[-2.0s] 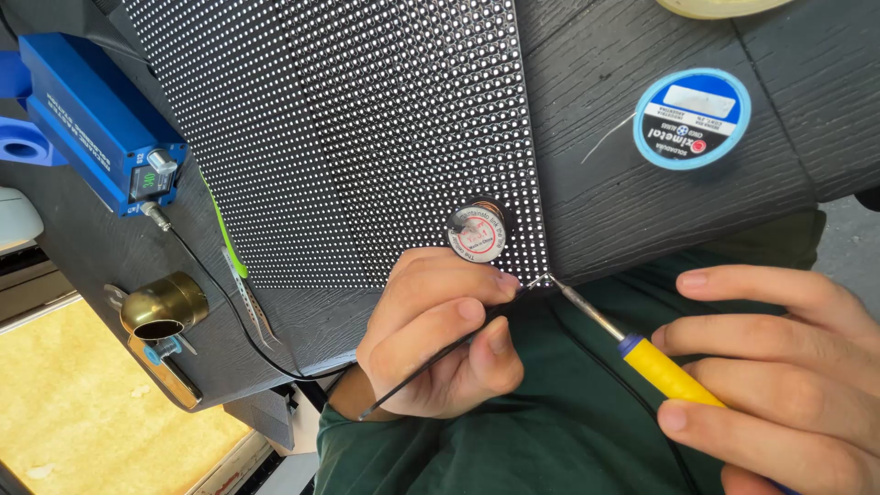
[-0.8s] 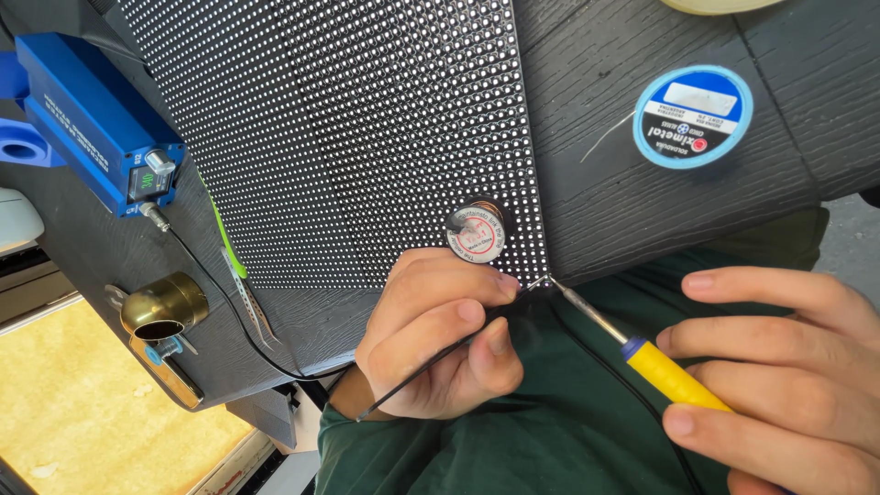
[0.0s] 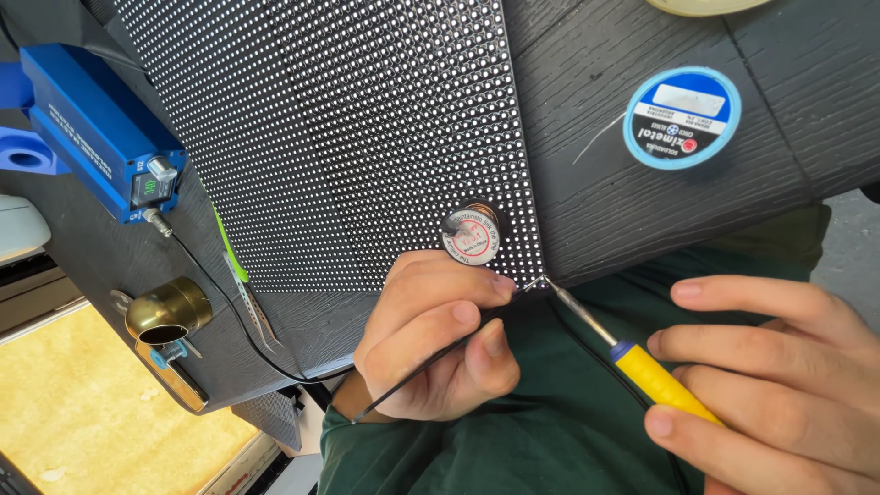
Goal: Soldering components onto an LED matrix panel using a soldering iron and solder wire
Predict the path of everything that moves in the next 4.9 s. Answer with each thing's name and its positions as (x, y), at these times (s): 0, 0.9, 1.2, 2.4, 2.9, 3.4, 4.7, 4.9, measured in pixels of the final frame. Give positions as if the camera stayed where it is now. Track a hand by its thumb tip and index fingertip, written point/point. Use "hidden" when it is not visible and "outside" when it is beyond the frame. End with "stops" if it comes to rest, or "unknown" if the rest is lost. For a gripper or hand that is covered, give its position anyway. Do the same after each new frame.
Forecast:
yellow and blue soldering iron: (679, 400) (688, 405) (687, 404) (688, 406) (693, 407) (695, 406) (700, 413) (702, 415)
black tweezers: (436, 357) (458, 351) (458, 353) (464, 354) (463, 353) (463, 356) (447, 374) (448, 375)
left hand: (491, 322)/(462, 318) (506, 324)/(477, 320) (509, 322)/(478, 324) (510, 326)/(481, 321) (513, 326)/(482, 326) (510, 328)/(484, 328) (499, 348)/(472, 338) (500, 346)/(476, 340)
right hand: (719, 487)/(662, 421) (718, 484)/(669, 429) (717, 493)/(664, 427) (720, 494)/(667, 429) (714, 481)/(671, 433) (720, 490)/(672, 431) outside/(680, 439) outside/(684, 443)

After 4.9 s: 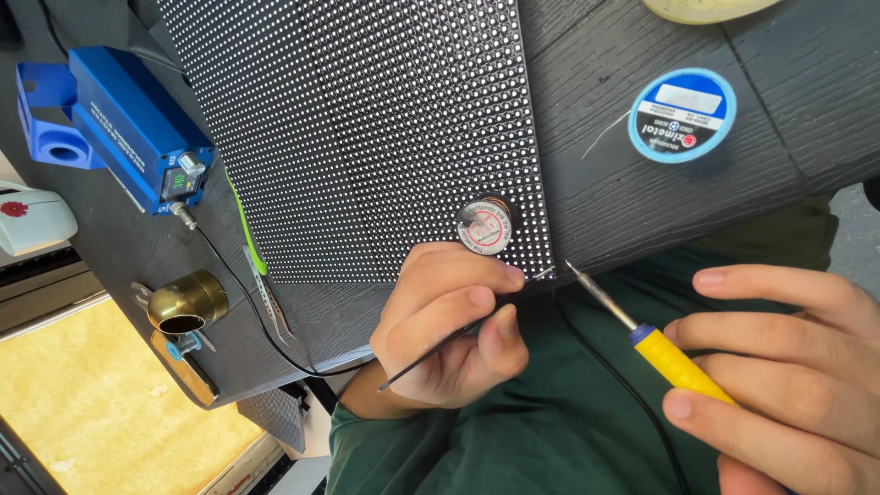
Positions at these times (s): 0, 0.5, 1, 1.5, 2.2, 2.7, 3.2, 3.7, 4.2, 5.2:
black tweezers: (455, 334) (457, 336) (457, 339) (459, 340) (461, 342) (460, 346) (466, 350) (469, 352) (466, 352) (476, 359)
left hand: (504, 309)/(481, 301) (505, 311)/(483, 303) (507, 312)/(484, 304) (506, 313)/(483, 306) (510, 313)/(488, 306) (506, 319)/(487, 309) (515, 323)/(494, 312) (515, 324)/(497, 315) (511, 323)/(492, 310) (522, 335)/(502, 317)

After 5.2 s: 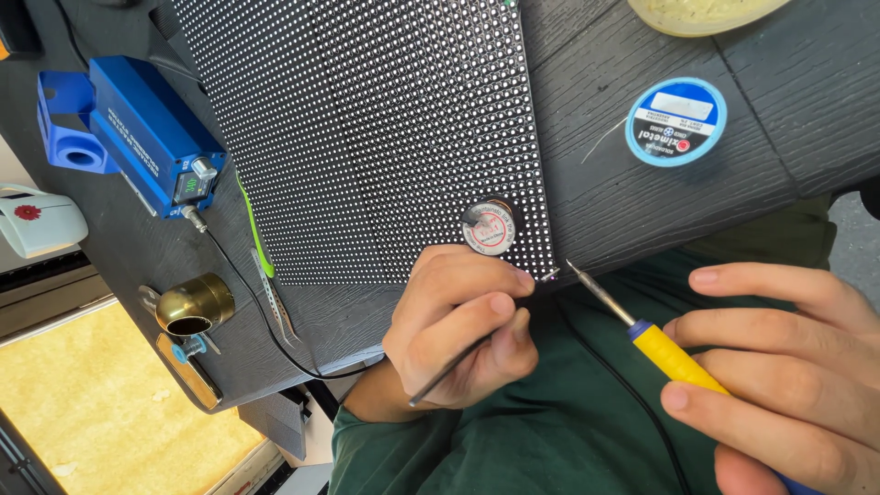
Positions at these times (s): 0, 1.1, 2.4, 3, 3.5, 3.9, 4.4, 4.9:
yellow and blue soldering iron: (690, 375) (694, 376) (526, 336) (542, 337) (430, 375) (339, 318) (342, 325) (336, 334)
black tweezers: (476, 345) (464, 344) (426, 376) (387, 393) (368, 367) (340, 403) (301, 388) (313, 317)
small wire spool with white and red label: (488, 227) (488, 227) (488, 227) (488, 227) (488, 227) (414, 283) (413, 282) (414, 294)
left hand: (520, 323)/(501, 306) (509, 317)/(492, 307) (413, 387)/(387, 381) (343, 460)/(345, 438) (322, 437)/(317, 416) (279, 472)/(285, 445) (264, 422)/(266, 391) (323, 350)/(270, 323)
right hand: (737, 486)/(674, 399) (747, 485)/(676, 400) (492, 346)/(501, 346) (507, 345)/(520, 351) (423, 352)/(405, 376) (350, 342)/(327, 322) (349, 350)/(330, 316) (360, 351)/(317, 350)

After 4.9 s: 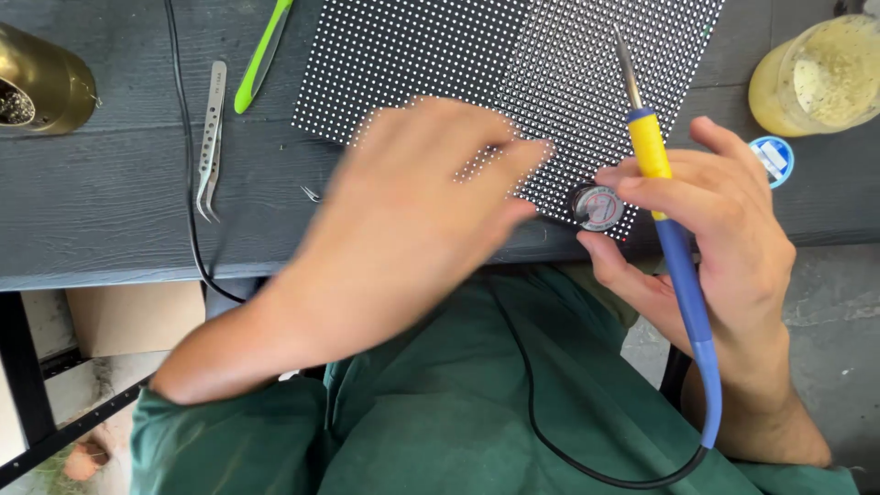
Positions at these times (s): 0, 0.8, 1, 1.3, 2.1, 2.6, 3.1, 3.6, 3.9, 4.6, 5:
yellow and blue soldering iron: (659, 186) (673, 202) (684, 199) (656, 201) (663, 195) (628, 205) (655, 187) (636, 200) (626, 201) (620, 211) (629, 207)
small wire spool with white and red label: (595, 206) (594, 198) (591, 199) (588, 201) (590, 205) (578, 205) (579, 204) (575, 207) (574, 207) (573, 213) (571, 217)
left hand: (519, 213)/(535, 152) (555, 204)/(550, 205) (542, 198)/(541, 198) (540, 196)/(517, 221) (525, 202)/(496, 246) (514, 199)/(494, 247) (504, 201)/(487, 253) (499, 203)/(487, 255) (496, 203)/(484, 254) (503, 198)/(489, 246) (503, 199)/(488, 245)
right hand: (584, 224)/(631, 192) (568, 225)/(642, 196) (582, 236)/(645, 196) (575, 217)/(627, 199) (547, 240)/(628, 190) (564, 225)/(603, 208) (545, 246)/(629, 179) (540, 235)/(609, 196) (551, 237)/(603, 206) (544, 233)/(597, 216) (536, 249)/(608, 202)

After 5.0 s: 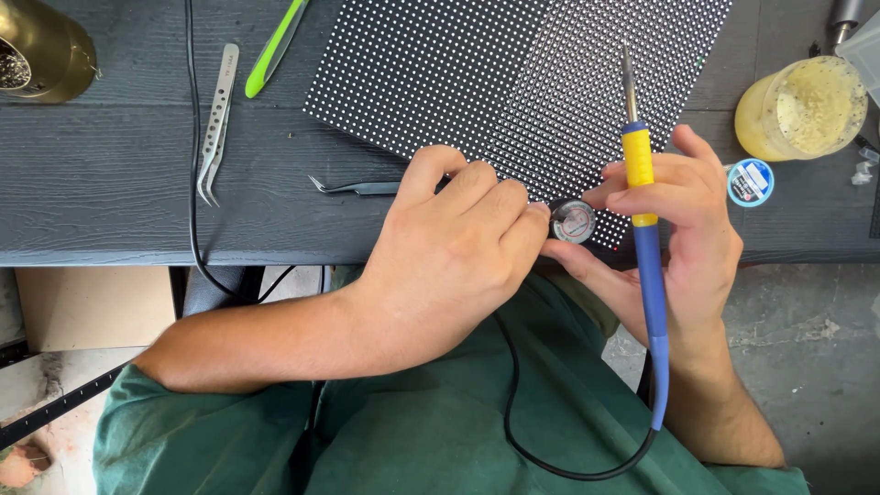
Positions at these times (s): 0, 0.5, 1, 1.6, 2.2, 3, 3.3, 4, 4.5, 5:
yellow and blue soldering iron: (642, 208) (634, 209) (636, 203) (642, 206) (627, 209) (645, 205) (645, 202) (650, 197) (659, 200) (609, 312)
small wire spool with white and red label: (572, 221) (576, 223) (576, 214) (573, 212) (571, 211) (577, 212) (582, 211) (588, 209) stops
left hand: (525, 192)/(506, 238) (525, 193)/(513, 233) (531, 193)/(518, 220) (532, 192)/(509, 238) (530, 197)/(512, 233) (520, 202)/(504, 247) (528, 211)/(495, 257) (476, 147)/(455, 184) (493, 143)/(476, 176) (623, 382)/(637, 390)
right hand: (549, 245)/(622, 201) (548, 242)/(613, 209) (565, 237)/(613, 206) (551, 231)/(623, 201) (569, 225)/(608, 204) (557, 227)/(625, 201) (566, 223)/(625, 201) (571, 218)/(632, 197) (605, 219)/(640, 196) (606, 392)/(698, 301)

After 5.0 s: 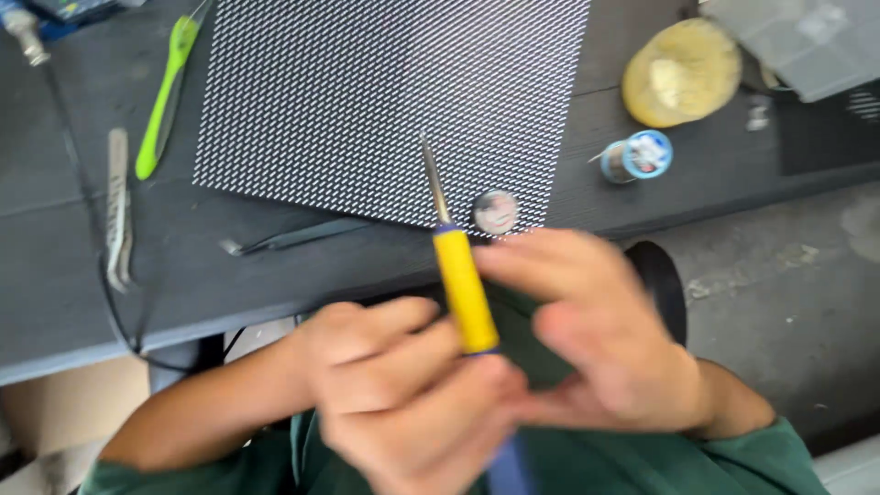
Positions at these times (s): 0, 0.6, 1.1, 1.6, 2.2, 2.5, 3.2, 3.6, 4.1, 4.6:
yellow and blue soldering iron: (476, 337) (267, 260) (246, 267) (250, 258) (251, 263) (250, 264) (250, 265) (247, 266) (235, 269) (227, 274)
blue solder wire spool: (638, 157) (618, 158) (533, 285) (500, 302) (484, 298) (481, 300) (479, 299) (571, 219) (546, 182) (510, 201)
left hand: (497, 406)/(511, 411) (230, 271)/(248, 238) (216, 262)/(238, 244) (224, 253)/(247, 236) (229, 259)/(252, 241) (226, 260)/(254, 241) (228, 259)/(250, 241) (228, 266)/(246, 242) (214, 266)/(247, 245) (203, 272)/(238, 250)
right hand: (504, 409)/(528, 320) (597, 169)/(615, 140) (497, 300)/(534, 292) (471, 315)/(500, 308) (458, 311)/(481, 302) (456, 309)/(480, 301) (458, 309)/(482, 301) (547, 231)/(586, 201) (551, 204)/(557, 180) (452, 227)/(425, 245)

